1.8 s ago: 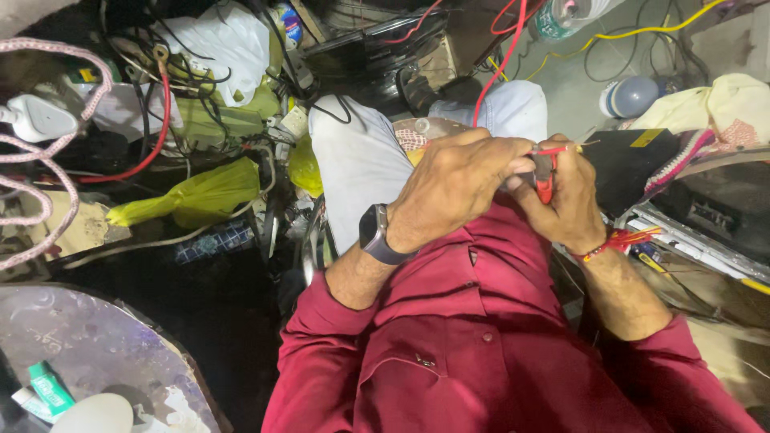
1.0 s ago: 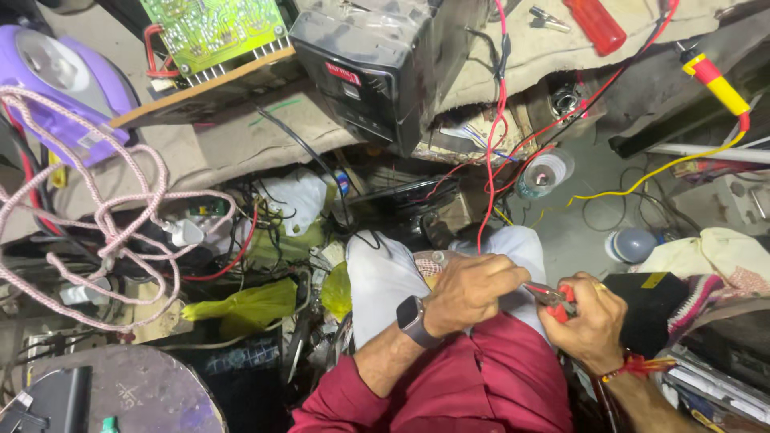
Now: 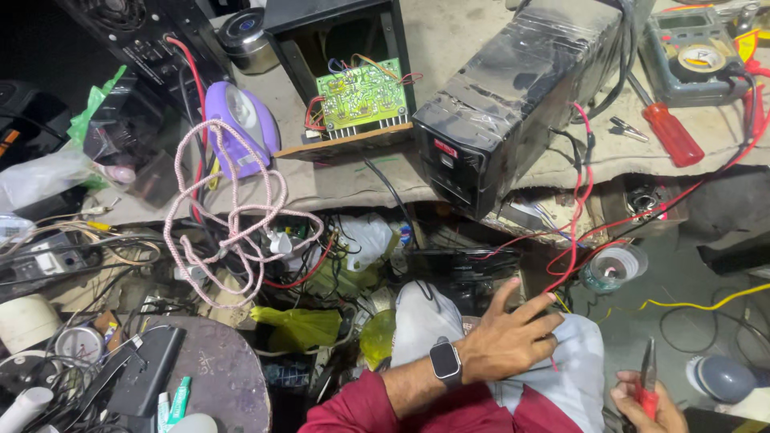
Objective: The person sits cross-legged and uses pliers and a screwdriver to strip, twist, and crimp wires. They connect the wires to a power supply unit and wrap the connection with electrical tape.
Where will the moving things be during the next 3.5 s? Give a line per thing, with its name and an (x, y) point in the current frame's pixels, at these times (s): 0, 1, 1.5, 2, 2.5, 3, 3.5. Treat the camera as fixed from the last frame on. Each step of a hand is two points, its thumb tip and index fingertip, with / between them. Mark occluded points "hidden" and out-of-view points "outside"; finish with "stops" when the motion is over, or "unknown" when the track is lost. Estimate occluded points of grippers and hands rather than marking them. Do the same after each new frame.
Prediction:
red-handled pliers: (647, 391) (583, 399) (583, 383) (564, 391) (596, 394) (749, 336) outside
red wire lead: (577, 216) (559, 245) (552, 238) (560, 241) (573, 319) (610, 234) (610, 234)
alligator clip with black sleeve: (627, 129) (627, 129) (627, 129) (627, 129) (627, 129) (601, 225) (579, 303)
left hand: (537, 351)/(546, 340) (542, 365)/(553, 359) (552, 351)/(547, 349) (550, 357)/(540, 348) (623, 256)/(631, 243) (634, 143)/(637, 133) (587, 287)/(604, 280)
right hand: (601, 370)/(609, 350) (553, 388)/(547, 381) (554, 375)/(551, 368) (559, 398)/(551, 370) (567, 383)/(566, 372) (691, 334)/(759, 313) (761, 80)/outside

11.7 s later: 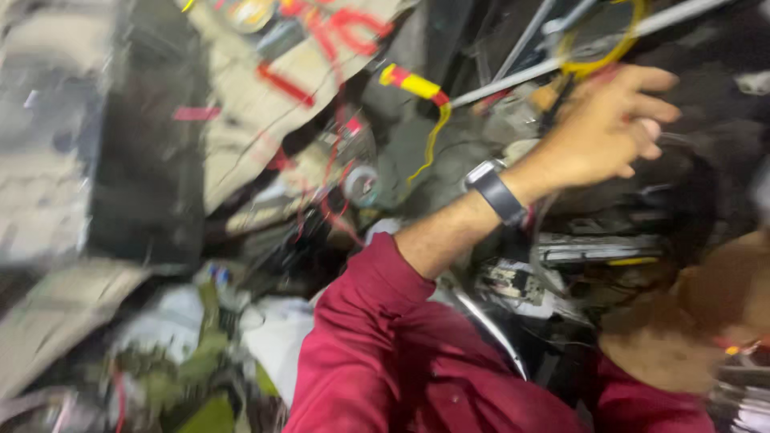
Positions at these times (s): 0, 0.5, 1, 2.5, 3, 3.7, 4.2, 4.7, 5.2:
red wire lead: (315, 198) (315, 198) (315, 198) (314, 217) (304, 261) (302, 265) (303, 269) (288, 273) (283, 282)
alligator clip with red sleeve: hidden (401, 246) (370, 277) (341, 297) (345, 309) (328, 305) (331, 323) (329, 324) (333, 315)
left hand: (651, 121)/(668, 77) (389, 256)/(393, 244) (370, 280)/(372, 270) (342, 296)/(344, 289) (341, 313)/(341, 303) (332, 308)/(326, 303) (339, 311)/(330, 303) (351, 316)/(333, 299) (324, 325)/(336, 311)
right hand: outside (406, 258)/(400, 226) (386, 280)/(382, 273) (362, 248)/(365, 241) (348, 277)/(353, 268) (345, 298)/(346, 289) (348, 283)/(357, 279) (351, 304)/(339, 299) (351, 292)/(340, 293)

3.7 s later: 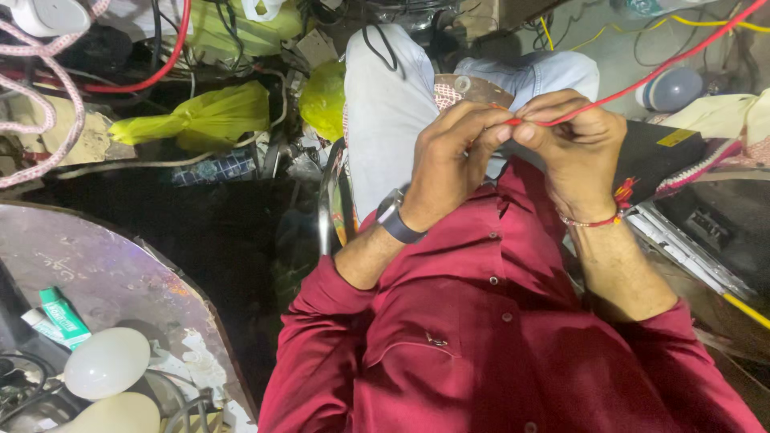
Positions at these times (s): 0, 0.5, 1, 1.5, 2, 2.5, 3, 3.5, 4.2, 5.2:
red wire lead: (662, 70) (604, 65) (642, 68) (639, 83) (631, 83) (629, 85) (636, 85) (622, 84) (618, 105) (621, 94)
alligator clip with red sleeve: (505, 123) (482, 143) (468, 136) (484, 132) (484, 136) (484, 142) (484, 147) (485, 147) (504, 135) (459, 142)
left hand: (506, 129)/(507, 119) (506, 139)/(505, 120) (501, 151)/(501, 114) (465, 136)/(489, 129) (473, 137)/(495, 136) (473, 142)/(498, 131) (473, 126)/(492, 143) (472, 122)/(482, 149) (489, 140)/(501, 134) (463, 119)/(484, 129)
right hand: (518, 128)/(534, 119) (535, 110)/(544, 115) (522, 142)/(519, 126) (545, 133)/(540, 124) (538, 134)/(536, 121) (536, 133)/(537, 127) (538, 132)/(539, 128) (527, 133)/(534, 125) (540, 122)/(544, 116) (530, 130)/(542, 127)

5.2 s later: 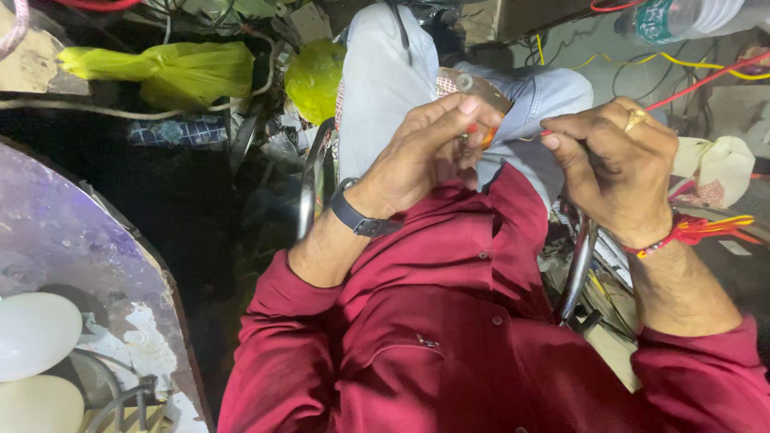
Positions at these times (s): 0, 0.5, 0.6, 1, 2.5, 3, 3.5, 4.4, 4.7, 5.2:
red wire lead: (704, 82) (726, 67) (745, 55) (711, 87) (699, 80) (696, 65) (702, 75) (717, 102) (719, 105) (718, 110)
alligator clip with red sleeve: (468, 133) (472, 157) hidden hidden (479, 140) (481, 128) (466, 96) (500, 116) (505, 125) (505, 138)
left hand: (476, 109)/(495, 124) (532, 138)/(535, 115) (531, 135)/(535, 112) (520, 147)/(511, 140) (526, 154)/(532, 138) (525, 139)/(525, 136) (479, 113)/(488, 95) (498, 104)/(497, 125) (503, 112)/(501, 128) (507, 124)/(505, 138)
right hand: (542, 131)/(556, 129) (541, 126)/(548, 117) (542, 128)/(548, 119) (545, 126)/(555, 129) (550, 140)/(555, 135) (541, 138)/(549, 126) (562, 124)/(570, 112) (578, 153)/(557, 130) (571, 162)/(551, 129) (575, 177)/(549, 145)

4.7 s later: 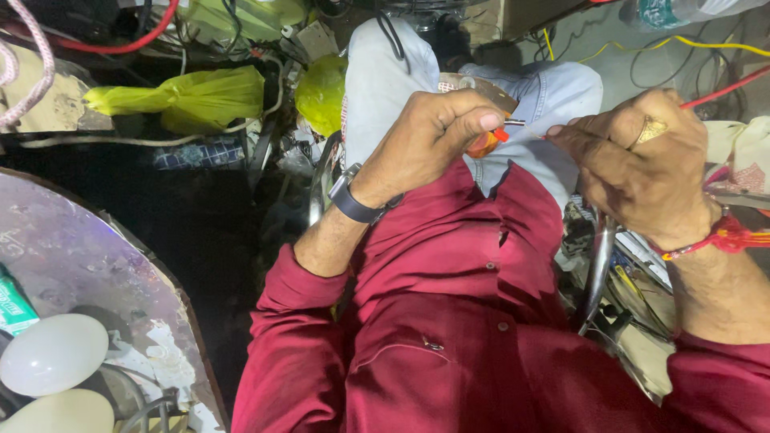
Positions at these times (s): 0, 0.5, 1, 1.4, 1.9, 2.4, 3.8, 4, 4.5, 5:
red wire lead: (724, 91) (722, 97) (713, 108) (714, 121) (714, 132) (716, 139) (714, 123) (712, 114) (705, 95) (713, 95)
alligator clip with red sleeve: (502, 127) (504, 141) (511, 151) (509, 151) (510, 155) (509, 158) (501, 170) (510, 164) (504, 158) (494, 131)
left hand: (497, 116)/(500, 131) (503, 127)/(504, 140) (509, 147)/(510, 142) (506, 144)/(507, 139) (507, 146)/(508, 141) (510, 147)/(509, 144) (516, 142)/(517, 140) (527, 132)/(525, 131) (522, 133)/(516, 134) (495, 133)/(508, 117)
right hand: (575, 159)/(549, 129) (579, 175)/(548, 144) (576, 185)/(544, 152) (572, 191)/(547, 157) (575, 184)/(548, 164) (567, 175)/(548, 170) (561, 159)/(548, 143) (564, 162)/(542, 139) (558, 157)/(541, 134) (580, 165)/(551, 145)

